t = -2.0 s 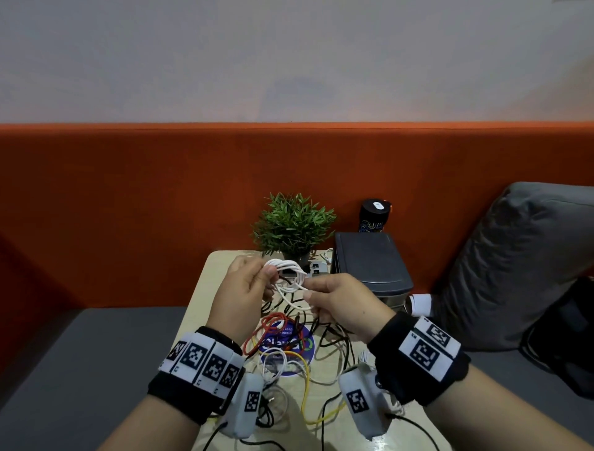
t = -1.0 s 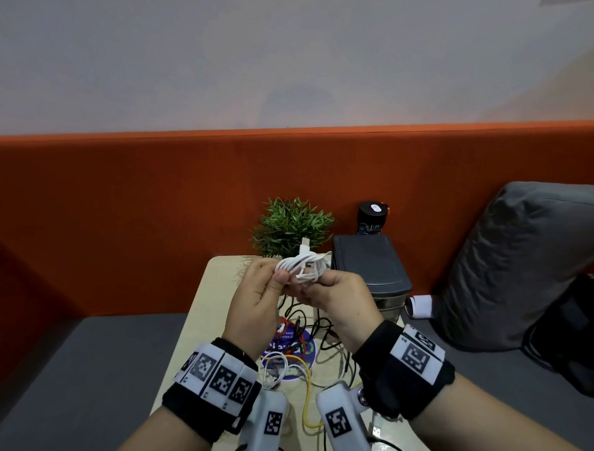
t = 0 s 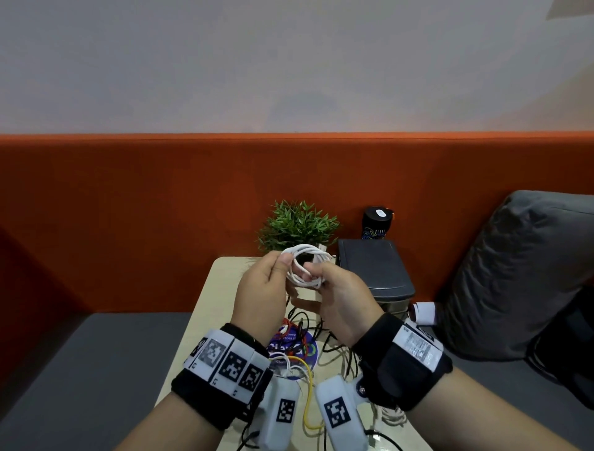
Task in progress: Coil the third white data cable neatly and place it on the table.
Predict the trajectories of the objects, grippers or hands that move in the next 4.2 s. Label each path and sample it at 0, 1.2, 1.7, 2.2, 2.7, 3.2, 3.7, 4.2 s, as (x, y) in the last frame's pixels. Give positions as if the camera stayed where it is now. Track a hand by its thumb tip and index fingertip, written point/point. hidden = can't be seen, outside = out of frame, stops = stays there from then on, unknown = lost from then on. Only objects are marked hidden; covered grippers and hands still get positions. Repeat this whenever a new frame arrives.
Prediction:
white data cable: (306, 264) (313, 257) (316, 253) (307, 249) (309, 254) (302, 262) (302, 266) (295, 272)
left hand: (285, 252)/(303, 270) (284, 263)/(285, 246) (304, 259)/(303, 268) (279, 245)/(285, 249) (294, 250)/(301, 251) (297, 273)/(297, 257) (307, 290)/(298, 228) (297, 292)/(289, 237)
right hand: (301, 265)/(292, 271) (311, 257)/(301, 267) (329, 239)/(315, 260) (325, 238)/(310, 259) (311, 248)/(296, 258) (313, 251)/(294, 265) (313, 252)/(301, 247) (308, 255)/(302, 254)

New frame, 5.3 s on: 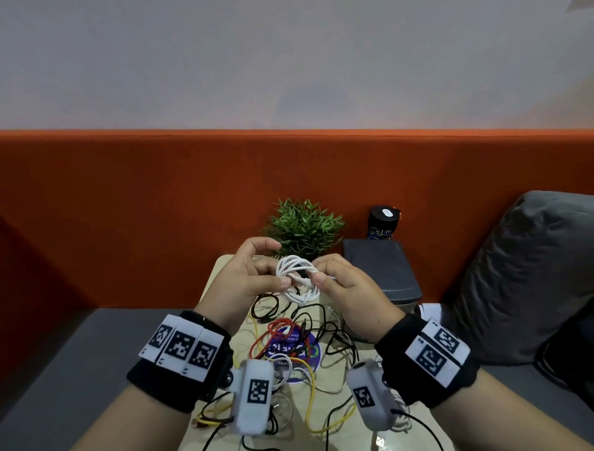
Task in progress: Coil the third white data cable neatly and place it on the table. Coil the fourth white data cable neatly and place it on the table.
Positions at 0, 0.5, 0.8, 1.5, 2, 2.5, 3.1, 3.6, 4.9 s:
white data cable: (298, 278) (305, 279) (312, 288) (310, 304) (382, 367) stops
white data cable: (280, 368) (280, 368) (280, 368) (280, 368) (280, 368) (280, 368) (268, 382) (258, 346) (290, 287)
black cable: (270, 420) (270, 420) (270, 420) (270, 420) (270, 420) (258, 426) (235, 412) (241, 365) (271, 379)
left hand: (294, 286)/(280, 247) (305, 286)/(303, 280) (300, 285)/(301, 283) (308, 291)/(301, 277) (285, 406)/(287, 403) (253, 424)/(260, 417) (248, 411)/(241, 412) (246, 360)/(255, 348) (277, 277)/(301, 259)
right hand: (311, 274)/(307, 287) (314, 271)/(318, 286) (318, 273)/(320, 290) (320, 300)/(326, 307) (393, 360)/(398, 374) (396, 381)/(398, 363) (296, 395)/(284, 377) (308, 327)/(308, 334) (300, 322)/(286, 311)

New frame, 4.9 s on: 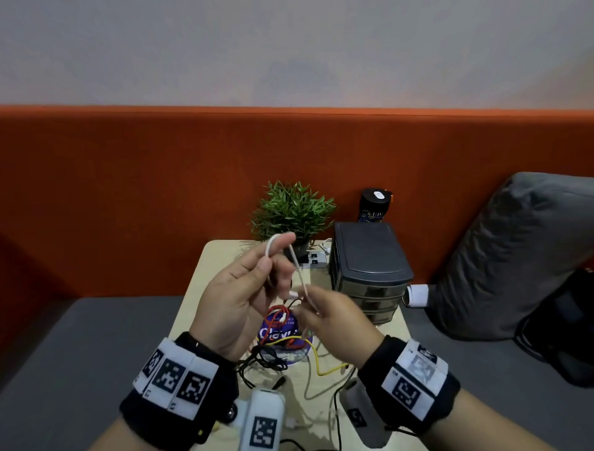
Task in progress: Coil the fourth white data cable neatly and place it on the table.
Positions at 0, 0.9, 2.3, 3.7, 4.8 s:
white data cable: (290, 265) (306, 298) (281, 239) (285, 260) (291, 251)
left hand: (270, 259)/(294, 240) (289, 295)/(301, 306) (149, 218)/(168, 231) (128, 222)/(145, 232) (100, 218)/(120, 222)
right hand: (294, 305)/(279, 295) (320, 289)/(308, 295) (396, 272)/(386, 261) (402, 281)/(405, 264) (439, 283)/(438, 282)

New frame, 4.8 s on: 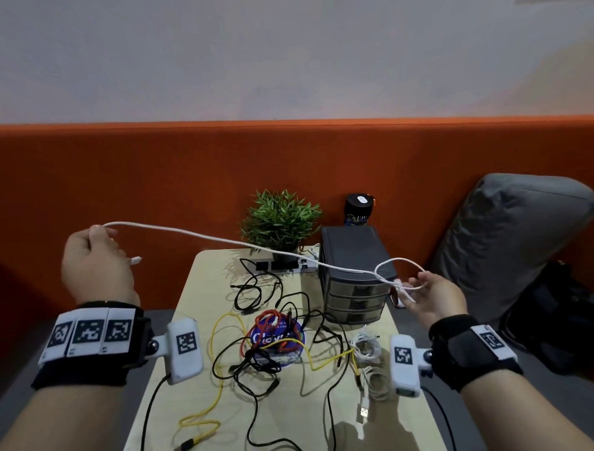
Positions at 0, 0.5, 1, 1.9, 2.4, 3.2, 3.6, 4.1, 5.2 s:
white data cable: (278, 252) (292, 264) (279, 245) (273, 226) (288, 261) (245, 220) (289, 251) (262, 242) (290, 271)
left hand: (95, 228)/(115, 231) (245, 229)/(251, 251) (259, 223)/(275, 227) (262, 220)/(286, 212) (284, 268)/(286, 278) (205, 212)/(222, 229) (275, 238)/(290, 258) (255, 229)/(271, 235) (281, 257)/(287, 276)
right hand: (420, 278)/(418, 277) (314, 265)/(301, 253) (284, 273)/(269, 275) (281, 265)/(261, 265) (299, 249)/(298, 251) (336, 260)/(335, 266) (303, 234)/(287, 226) (278, 282)/(262, 278) (297, 267)/(287, 257)

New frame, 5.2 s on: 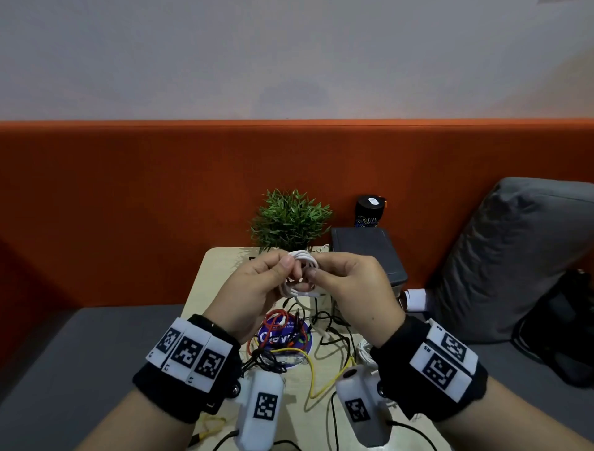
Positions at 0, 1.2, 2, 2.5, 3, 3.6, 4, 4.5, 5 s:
white data cable: (301, 272) (298, 273) (295, 283) (294, 277) (309, 278) (310, 269) (307, 258) (306, 261) (311, 262)
left hand: (292, 257)/(298, 277) (281, 254)/(285, 264) (287, 265)/(282, 271) (283, 268)/(286, 273) (293, 269)/(302, 285) (295, 259)/(308, 266) (296, 254)/(300, 263) (291, 250)/(298, 261) (292, 248)/(301, 260)
right hand: (307, 268)/(297, 258) (318, 264)/(322, 250) (322, 288)/(312, 275) (315, 301)/(311, 298) (315, 292)/(309, 280) (311, 279)/(305, 270) (313, 263)/(302, 260) (299, 273)/(307, 280) (317, 289)/(308, 251)

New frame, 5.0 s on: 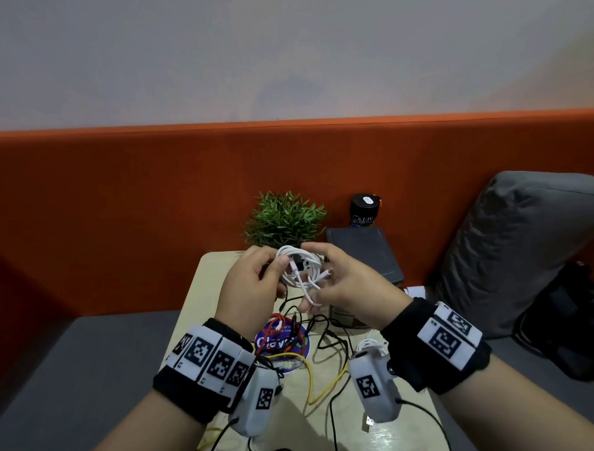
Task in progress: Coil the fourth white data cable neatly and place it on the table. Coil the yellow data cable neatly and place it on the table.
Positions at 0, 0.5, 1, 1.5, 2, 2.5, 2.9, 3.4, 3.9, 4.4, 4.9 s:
white data cable: (302, 268) (291, 258) (305, 258) (304, 250) (299, 256) (303, 269) (309, 273) (318, 293) (362, 339) (364, 350) (364, 350)
black cable: (266, 364) (266, 364) (266, 364) (266, 364) (266, 364) (266, 364) (266, 364) (266, 364) (266, 364) (266, 364) (230, 372)
left hand: (281, 254)/(291, 266) (273, 248)/(282, 256) (289, 259)/(306, 261) (290, 246)/(299, 259) (285, 250)/(288, 266) (289, 262)/(299, 275) (289, 269)/(298, 270) (299, 286)/(305, 284) (292, 362)/(295, 357) (259, 432)/(270, 420) (232, 412)/(256, 400)
right hand: (309, 295)/(299, 257) (313, 285)/(301, 284) (304, 274)/(296, 256) (306, 264)/(320, 228) (305, 265)/(330, 217) (298, 282)/(309, 222) (300, 281)/(311, 228) (325, 283)/(320, 273) (370, 332)/(369, 334) (386, 346)/(397, 343) (319, 404)/(308, 388)

